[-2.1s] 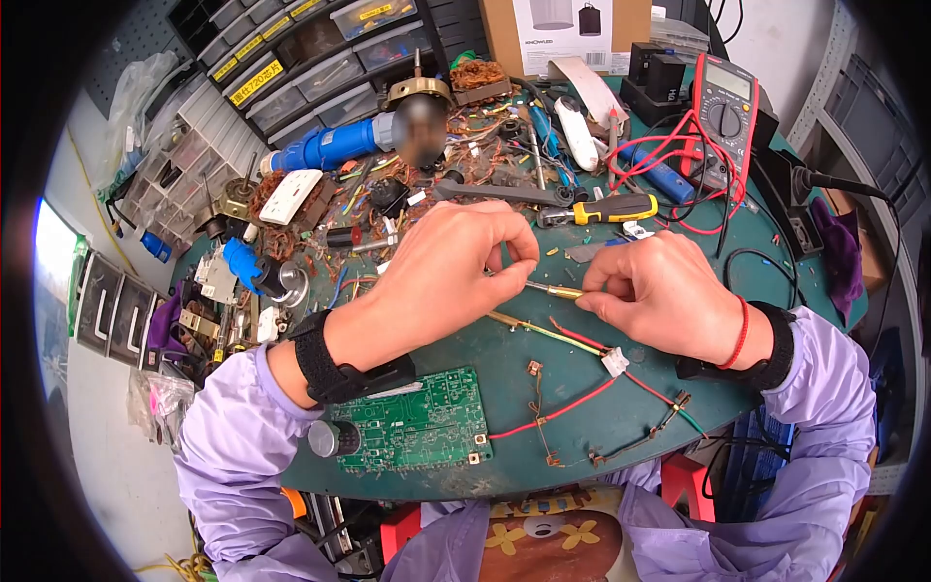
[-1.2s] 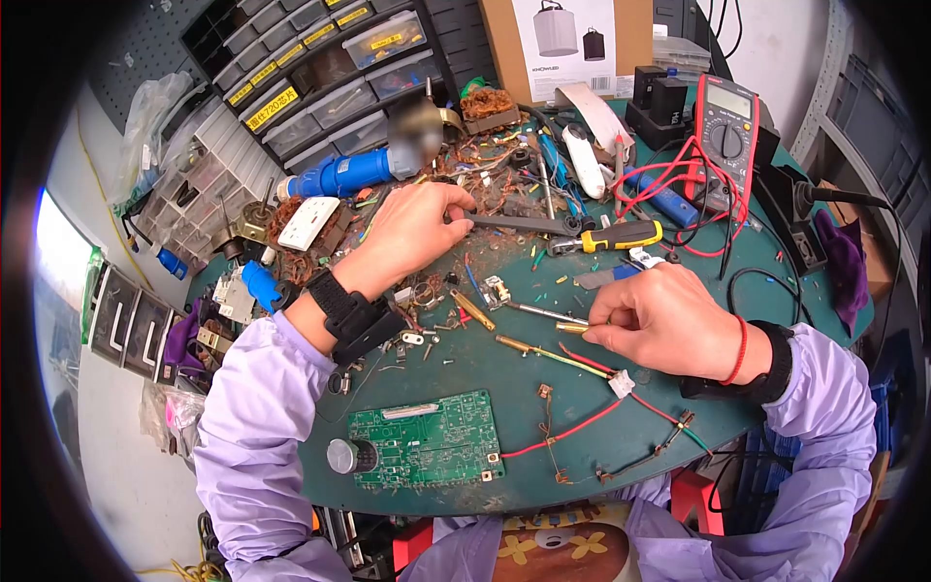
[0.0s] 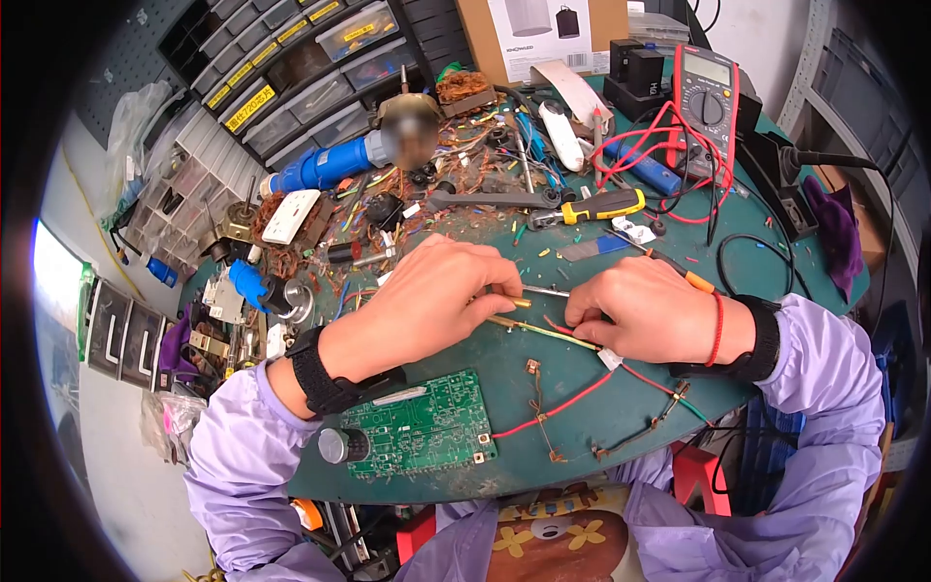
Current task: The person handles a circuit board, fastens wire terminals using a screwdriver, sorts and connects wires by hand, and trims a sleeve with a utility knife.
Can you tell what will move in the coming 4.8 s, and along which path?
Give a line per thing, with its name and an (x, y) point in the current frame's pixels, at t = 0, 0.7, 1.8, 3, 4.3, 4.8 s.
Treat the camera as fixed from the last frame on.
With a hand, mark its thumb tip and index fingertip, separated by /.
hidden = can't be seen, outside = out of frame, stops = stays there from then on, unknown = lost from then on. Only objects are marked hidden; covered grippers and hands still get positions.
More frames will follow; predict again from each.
brass terminal pin: (519, 303) (517, 306) (531, 308) (539, 320) stops
left hand: (504, 305)/(504, 292) (505, 302)/(506, 297) (525, 296)/(530, 304) (527, 313)/(534, 310) (520, 327)/(524, 318) (519, 326)/(524, 319)

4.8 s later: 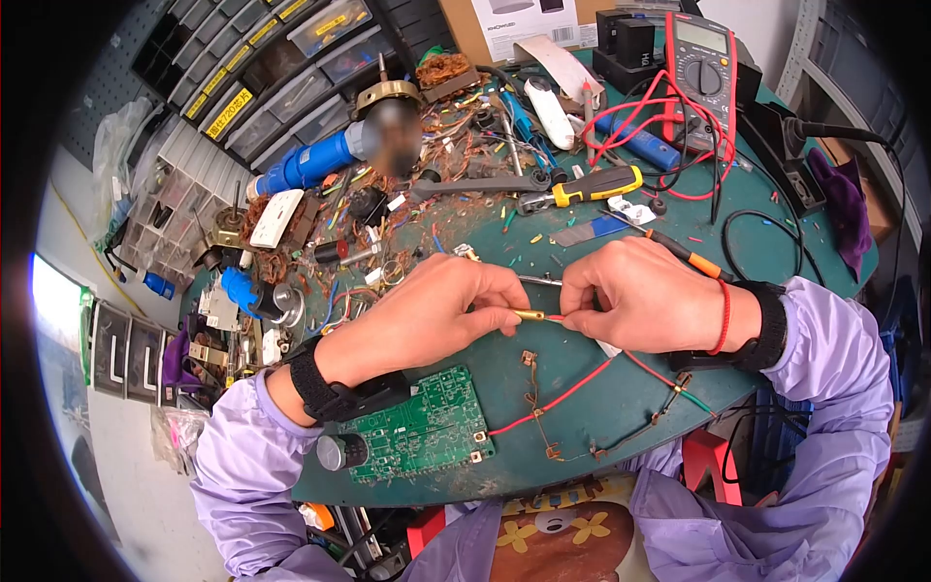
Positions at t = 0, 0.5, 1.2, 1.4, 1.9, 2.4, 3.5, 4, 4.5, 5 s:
brass terminal pin: (528, 314) (530, 314) (533, 311) (534, 310) (538, 308) (537, 307) (545, 312) (544, 324) stops
left hand: (511, 321)/(516, 313) (513, 322)/(520, 310) (514, 320)/(528, 305) (515, 321)/(529, 306) (518, 315)/(532, 302) (522, 315)/(531, 304) (524, 312)/(533, 301) (522, 325)/(534, 312) stops
right hand: (579, 321)/(585, 318) (578, 320)/(582, 315) (583, 319)/(581, 316) (589, 318)/(583, 318) (592, 317)/(589, 319) (589, 316)/(584, 320) (580, 321)/(582, 319) (580, 329)/(584, 324) (582, 326)/(584, 325) (595, 301)/(604, 293)

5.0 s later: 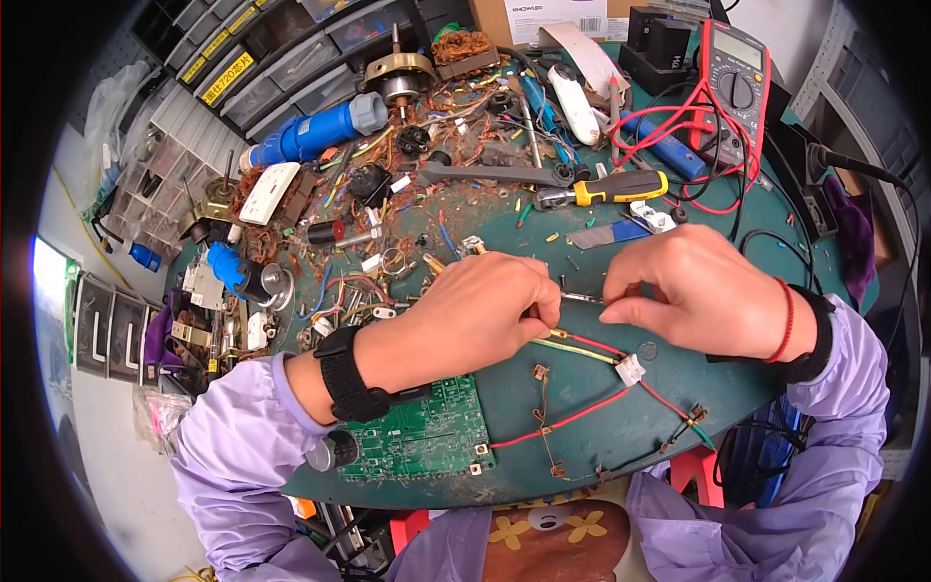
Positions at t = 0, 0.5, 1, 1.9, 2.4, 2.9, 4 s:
long screwdriver with amber handle: (588, 298) (588, 298) (588, 298) (588, 298) (648, 308) (659, 311) (652, 230)
left hand: (534, 329)/(540, 320) (531, 332)/(539, 320) (528, 337)/(535, 329) (523, 315)/(522, 309) (503, 277)/(506, 269) (542, 269)/(554, 264) (445, 257)/(452, 252)
right hand: (617, 315)/(627, 307) (637, 315)/(647, 304) (620, 353)/(624, 344) (621, 347)/(631, 330) (677, 318)/(690, 302) (710, 346)/(710, 307) (765, 160)/(751, 108)

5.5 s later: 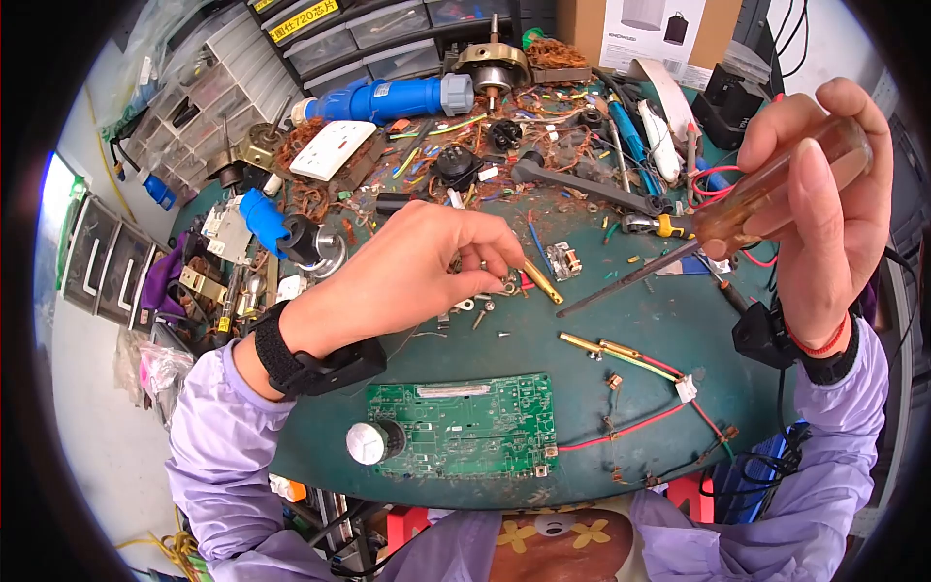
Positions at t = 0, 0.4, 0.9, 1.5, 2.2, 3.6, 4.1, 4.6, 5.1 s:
long screwdriver with amber handle: (701, 240) (647, 238) (639, 231) (640, 226) (661, 241) (758, 232) (763, 244) (762, 224) (754, 212)
tiny terminal screw: hidden hidden hidden hidden hidden (561, 309) (562, 319) (561, 335) (562, 326)
left hand: (495, 285)/(514, 265) (468, 283)/(479, 265) (456, 266)/(470, 256) (472, 298)/(477, 286) (470, 300)/(479, 291) (547, 319)/(571, 291) (549, 328)/(576, 296) (551, 326)/(581, 312) (556, 344)/(575, 311)
right hand: (821, 163)/(802, 74) (768, 181)/(748, 85) (747, 164)/(731, 87) (745, 161)/(719, 85) (762, 185)/(755, 111) (882, 190)/(855, 122) (889, 202)/(865, 130) (855, 156)/(827, 114) (839, 140)/(807, 107)

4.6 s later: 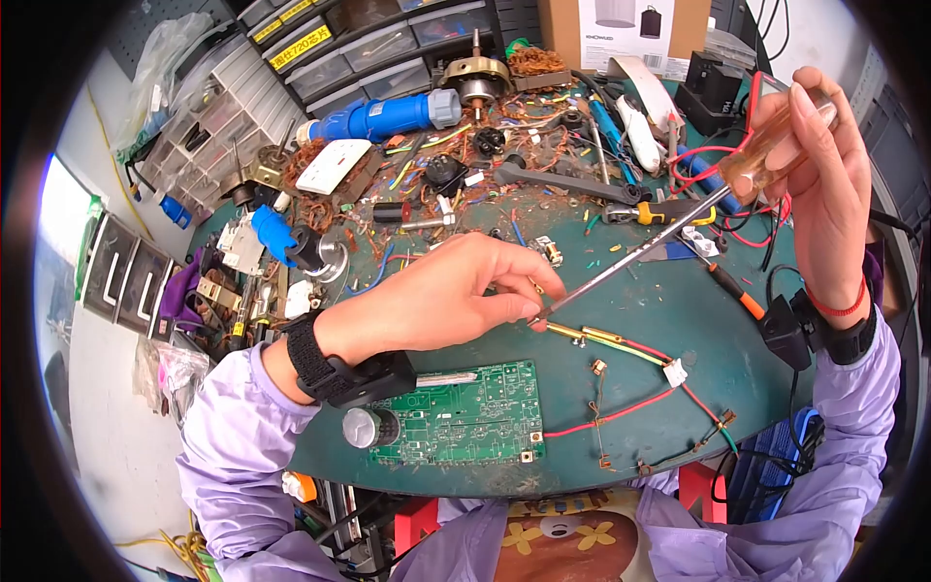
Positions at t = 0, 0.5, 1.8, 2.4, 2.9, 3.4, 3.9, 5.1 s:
long screwdriver with amber handle: (724, 191) (714, 180) (724, 159) (685, 163) (655, 176) (660, 176) (666, 179) (738, 174)
tiny terminal screw: (535, 319) (536, 310) (534, 284) (524, 299) (505, 326) hidden hidden (546, 280)
left hand: (523, 309)/(554, 296) (530, 326)/(548, 296) (524, 296)/(548, 269) (511, 306)/(536, 287) (499, 289)/(532, 289) (493, 307)/(523, 280) (479, 321)/(482, 308) (535, 274)/(534, 267)
right hand: (804, 97)/(776, 67) (785, 85)/(755, 65) (803, 72)/(770, 42) (749, 57)/(719, 34) (689, 72)/(677, 65) (686, 86)/(672, 94) (695, 85)/(681, 82) (812, 89)/(784, 62)

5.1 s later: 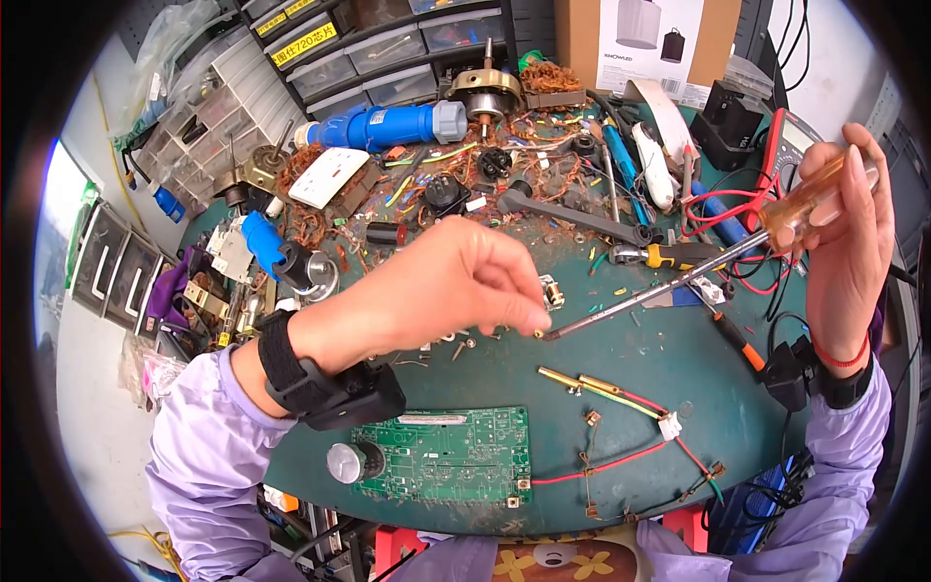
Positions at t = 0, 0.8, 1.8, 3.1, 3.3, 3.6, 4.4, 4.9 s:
long screwdriver with amber handle: (764, 234) (746, 203) (757, 207) (749, 244) (779, 238) (780, 258) (772, 284) (765, 299)
tiny terminal screw: (548, 335) (518, 277) (526, 282) (545, 314) (575, 332) (607, 364) hidden hidden
left hand: (538, 328)/(536, 318) (506, 275)/(512, 266) (515, 293)/(524, 279) (530, 318)/(558, 285) (556, 336)/(586, 309) (596, 370)/(609, 353) (608, 381)/(617, 372) (607, 382)/(619, 371)
right hand: (856, 157)/(825, 117) (846, 146)/(820, 102) (855, 143)/(826, 99) (878, 171)/(816, 108) (882, 171)/(817, 101) (897, 170)/(826, 84) (887, 181)/(825, 83) (883, 213)/(834, 81)

